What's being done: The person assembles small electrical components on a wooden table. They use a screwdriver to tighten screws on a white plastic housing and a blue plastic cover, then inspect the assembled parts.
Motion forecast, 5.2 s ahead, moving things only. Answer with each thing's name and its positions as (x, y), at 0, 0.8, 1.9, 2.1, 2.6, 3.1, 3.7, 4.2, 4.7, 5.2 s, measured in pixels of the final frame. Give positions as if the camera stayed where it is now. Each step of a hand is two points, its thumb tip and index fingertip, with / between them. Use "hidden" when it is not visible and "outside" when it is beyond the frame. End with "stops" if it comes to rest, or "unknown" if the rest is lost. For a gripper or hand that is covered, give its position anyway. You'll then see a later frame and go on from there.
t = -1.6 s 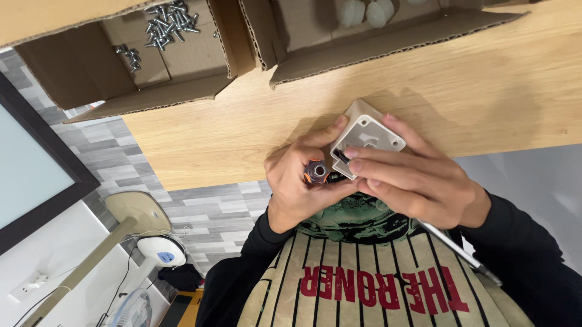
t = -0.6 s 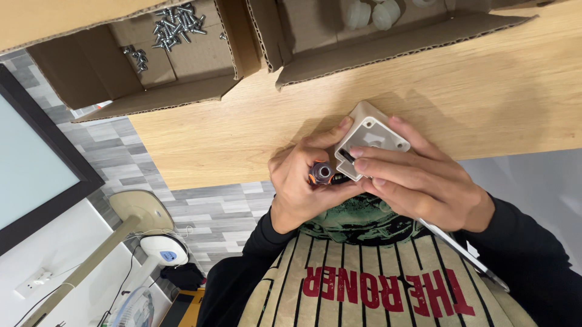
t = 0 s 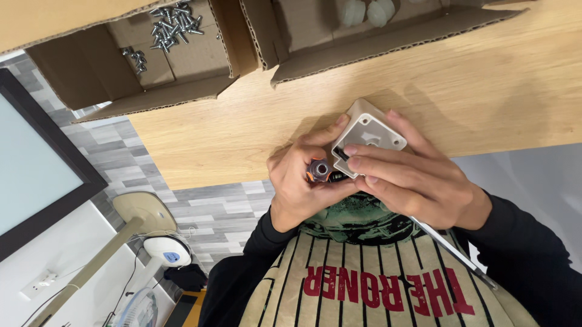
white plastic housing: (366, 138) (365, 140) (345, 138) (341, 138) (344, 149) stops
long metal screwdriver shaft: (416, 220) (456, 226) (423, 135) (419, 131) (406, 132) (406, 127) (411, 123) (423, 127) (417, 118) (421, 124)
left hand: (368, 187)/(324, 161) (370, 176)/(323, 159) (355, 168)/(311, 156) (344, 169)/(307, 159) (322, 166)/(304, 157) (334, 164)/(308, 160) (330, 162)/(309, 161) (327, 163)/(309, 165) (328, 165)/(309, 161) (332, 166)/(310, 162)
right hand: (360, 187)/(368, 184) (391, 199)/(394, 175) (388, 137)/(386, 136) (381, 138)/(378, 138) (372, 141)/(375, 149) (369, 139)/(376, 127) (369, 137)/(379, 127) (375, 128)/(381, 134) (374, 128)/(385, 127) (367, 141)/(370, 137)

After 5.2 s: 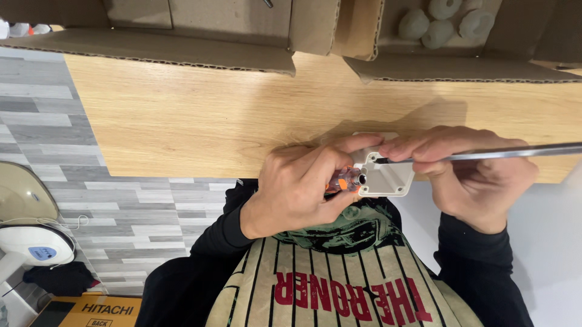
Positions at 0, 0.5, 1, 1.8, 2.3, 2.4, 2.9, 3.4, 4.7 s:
long metal screwdriver shaft: (486, 154) (486, 151) (489, 152) (486, 199) (481, 215) (480, 216) (481, 211) (480, 208) (470, 236)
left hand: (364, 177)/(339, 169) (362, 180)/(340, 169) (366, 175)/(341, 170) (372, 181)/(342, 171) (377, 187)/(342, 170) (376, 186)/(343, 170) (372, 183)/(345, 167) (376, 184)/(341, 168) (379, 183)/(346, 165)
right hand: (418, 159)/(417, 155) (441, 151)/(439, 151) (440, 156)/(438, 151) (432, 192)/(446, 174) (413, 194)/(427, 183) (412, 195)/(425, 186) (416, 191)/(428, 182) (409, 198)/(428, 184) (392, 210)/(414, 205)

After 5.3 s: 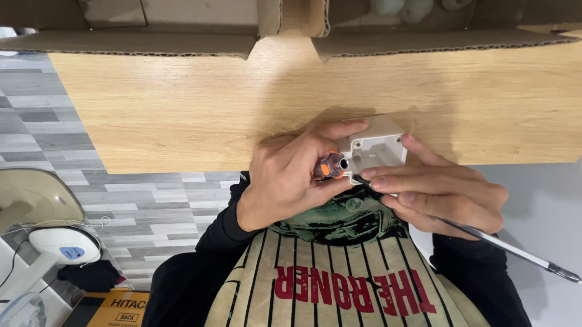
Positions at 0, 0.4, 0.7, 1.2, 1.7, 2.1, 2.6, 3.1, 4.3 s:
long metal screwdriver shaft: (466, 228) (468, 230) (469, 230) (467, 227) (467, 225) (469, 222) (469, 209) (468, 212) (467, 208)
right hand: (374, 208)/(395, 196) (378, 206)/(401, 199) (378, 209)/(402, 200) (376, 210)/(398, 193) (375, 206)/(400, 193) (382, 212)/(398, 192) (394, 203)/(416, 188) (387, 200)/(406, 191) (390, 200)/(405, 188)

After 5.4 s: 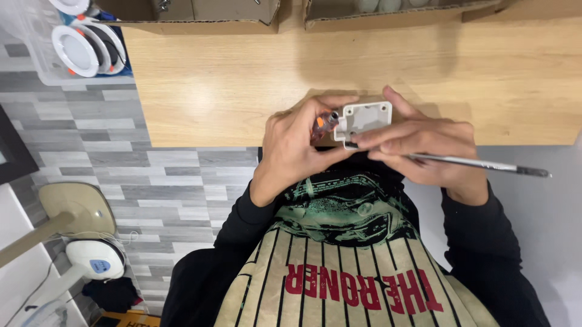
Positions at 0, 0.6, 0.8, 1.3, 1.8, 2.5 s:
white plastic housing: (364, 122) (357, 134) (355, 131) (349, 132) (354, 136) (345, 102)
orange and clear screwdriver handle: (324, 124) (320, 134) (320, 131) (319, 130) (321, 133) (294, 110)
long metal screwdriver shaft: (447, 159) (422, 175) (420, 166) (412, 144) (415, 170) (514, 43)
left hand: (358, 140)/(334, 112) (356, 155)/(339, 119) (353, 153)/(338, 116) (355, 155)/(325, 128) (351, 164)/(323, 134) (344, 130)/(300, 98)
right hand: (369, 159)/(378, 151) (364, 171)/(374, 169) (365, 162)/(371, 158) (351, 153)/(361, 151) (355, 152)/(368, 154) (464, 50)/(450, 57)

